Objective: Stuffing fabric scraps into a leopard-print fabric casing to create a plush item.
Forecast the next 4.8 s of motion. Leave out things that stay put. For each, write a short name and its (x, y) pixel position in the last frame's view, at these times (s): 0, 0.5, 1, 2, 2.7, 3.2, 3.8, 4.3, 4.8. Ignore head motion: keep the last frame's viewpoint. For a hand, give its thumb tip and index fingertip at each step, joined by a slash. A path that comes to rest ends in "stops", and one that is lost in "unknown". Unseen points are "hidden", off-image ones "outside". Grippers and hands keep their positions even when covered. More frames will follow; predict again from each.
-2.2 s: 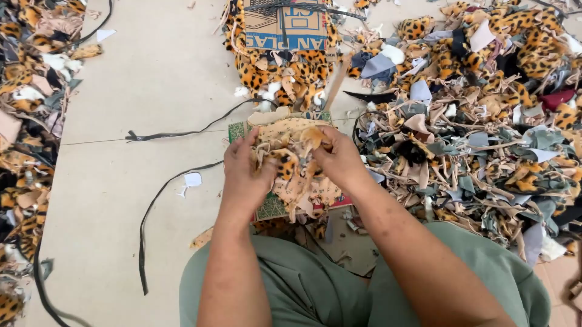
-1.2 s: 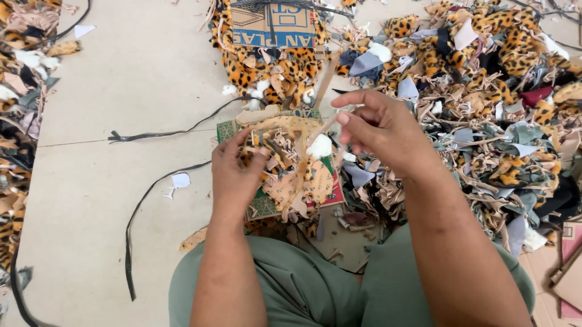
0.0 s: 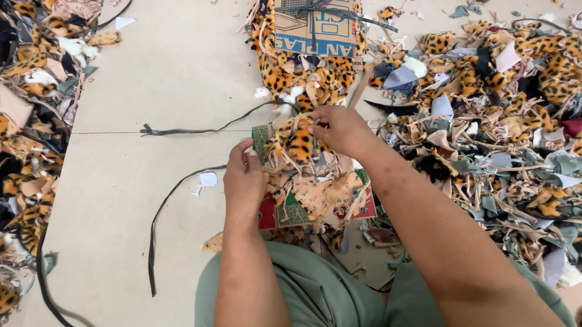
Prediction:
clump of leopard-print and beige scraps: (296, 145) (285, 147) (274, 154) (286, 152) (285, 141) (348, 113) (351, 147) (346, 150) (341, 154)
left hand: (253, 157)/(252, 146) (275, 157)/(269, 152) (232, 150)/(241, 143) (241, 155)/(259, 160) (280, 143)/(280, 141) (270, 152)/(285, 149) (286, 188)/(282, 142) (321, 168)/(310, 138) (320, 171)/(309, 141)
right hand: (313, 130)/(314, 118) (299, 129)/(288, 118) (282, 149)/(272, 133) (310, 181)/(298, 174) (290, 140)/(289, 133) (359, 109)/(352, 109) (357, 143)/(360, 134) (336, 153)/(332, 131) (324, 226)/(331, 213)

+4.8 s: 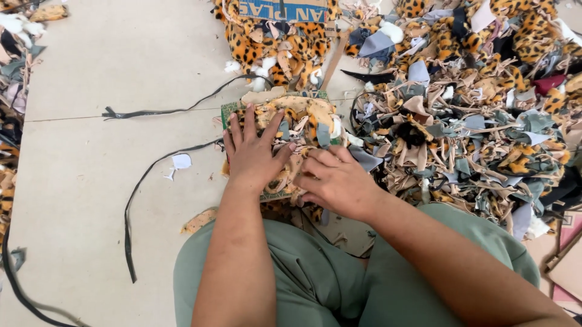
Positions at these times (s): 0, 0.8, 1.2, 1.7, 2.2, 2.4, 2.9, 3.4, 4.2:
bunch of black, pink and leopard scraps: (411, 134) (411, 134) (411, 134) (421, 137) (496, 111) (482, 117) (450, 117) (506, 103) (256, 142)
left hand: (294, 143)/(281, 112) (285, 137)/(284, 116) (293, 140)/(287, 110) (433, 156)/(423, 123) (504, 113)/(502, 119) (478, 124)/(492, 117) (450, 140)/(447, 135) (431, 113)/(445, 131) (240, 145)/(235, 149)
right hand: (301, 198)/(307, 185) (292, 142)/(288, 118) (304, 147)/(299, 116) (427, 160)/(428, 139) (507, 131)/(525, 90) (501, 128)/(507, 108) (479, 136)/(494, 105) (522, 117)/(534, 103) (283, 144)/(280, 130)

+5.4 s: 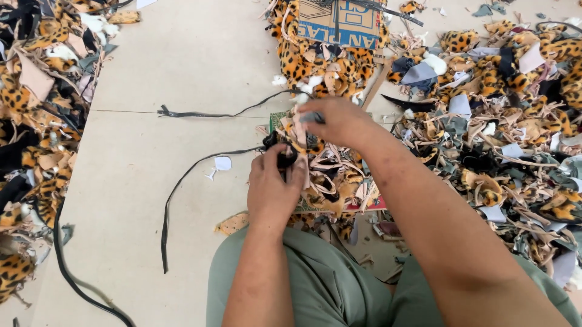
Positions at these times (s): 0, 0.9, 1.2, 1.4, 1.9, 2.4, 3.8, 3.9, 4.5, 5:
bunch of black, pink and leopard scraps: (293, 144) (294, 158) (282, 154) (284, 150) (289, 149) (322, 161) (311, 166) stops
left hand: (300, 163)/(283, 149) (257, 144)/(275, 136) (238, 143)/(262, 136) (242, 141)/(269, 140) (236, 146)/(253, 129) (270, 145)/(299, 137) (267, 180)/(269, 171) (263, 173)/(264, 161) (307, 183)/(307, 164) (329, 161)/(329, 137)
right hand: (308, 126)/(300, 117) (294, 138)/(285, 139) (301, 123)/(294, 122) (297, 123)/(284, 118) (319, 131)/(307, 128) (372, 161)/(351, 160) (352, 161)/(337, 146) (373, 150)/(358, 136) (333, 166)/(330, 143) (339, 167)/(335, 146)

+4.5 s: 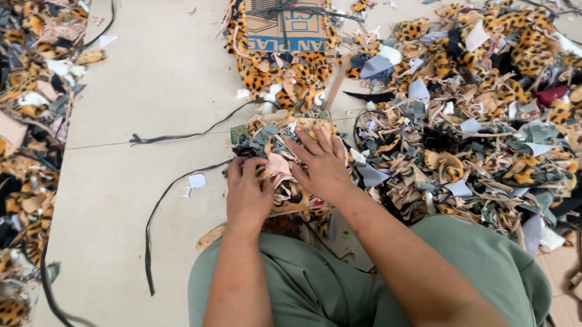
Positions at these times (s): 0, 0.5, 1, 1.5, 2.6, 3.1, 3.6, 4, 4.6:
leopard-print fur strip: (444, 165) (444, 165) (422, 166) (394, 167) (308, 132) stops
bunch of maroon, grey and beige scraps: hidden (532, 142) (532, 142) (532, 142) (532, 142) (532, 142) (561, 84) (560, 68) (398, 98)
left hand: (269, 185)/(266, 167) (290, 161)/(286, 138) (323, 162)/(313, 130) (401, 187)/(375, 138) (322, 145)/(310, 120) (481, 174)/(478, 156) (514, 115)/(507, 109) (524, 163)/(495, 87) (389, 140)/(423, 133)
right hand: (291, 166)/(286, 143) (298, 165)/(293, 146) (437, 140)/(444, 145) (409, 171)/(402, 162) (331, 159)/(327, 127) (503, 166)/(535, 134) outside outside (451, 99)/(470, 104)

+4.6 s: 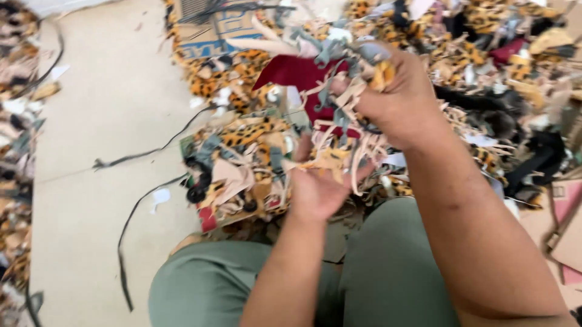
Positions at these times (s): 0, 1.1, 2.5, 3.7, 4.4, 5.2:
bunch of maroon, grey and beige scraps: (323, 86) (236, 153) stops
dark brown fur strip: hidden (498, 126) (498, 126) (498, 126) (498, 126) (557, 114)
left hand: (309, 133)/(343, 121) (194, 171)/(192, 168) (220, 169)/(206, 152) (187, 168)/(180, 167) unknown
right hand: (334, 87)/(353, 89) (254, 147)/(248, 132) (235, 192)/(233, 162) (215, 196)/(207, 169) (331, 145)/(317, 115) outside/(581, 113)

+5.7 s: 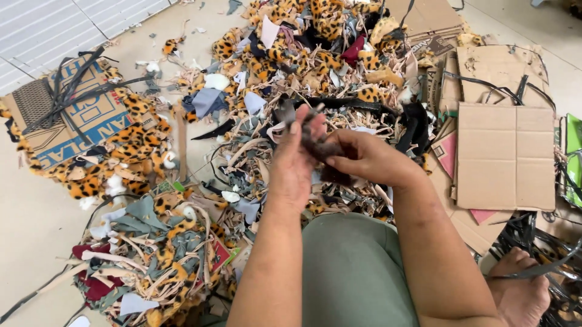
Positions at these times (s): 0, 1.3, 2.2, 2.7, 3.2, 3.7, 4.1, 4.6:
dark brown fur strip: (323, 153) (391, 98) (475, 81) (394, 90) (185, 195) (90, 237) (71, 254) (123, 236)
left hand: (292, 124)/(310, 111) (290, 162)/(274, 125) (229, 166)/(242, 166) (320, 168)/(293, 106) (147, 224)/(145, 201) (53, 289)/(43, 266) (83, 282)/(75, 245) (132, 254)/(109, 239)
right hand: (332, 162)/(326, 152) (407, 112)/(387, 91) (475, 93)/(472, 73) (408, 106)/(397, 73) (201, 207)/(172, 200) (124, 217)/(125, 203) (122, 232)/(98, 224) (134, 242)/(137, 213)

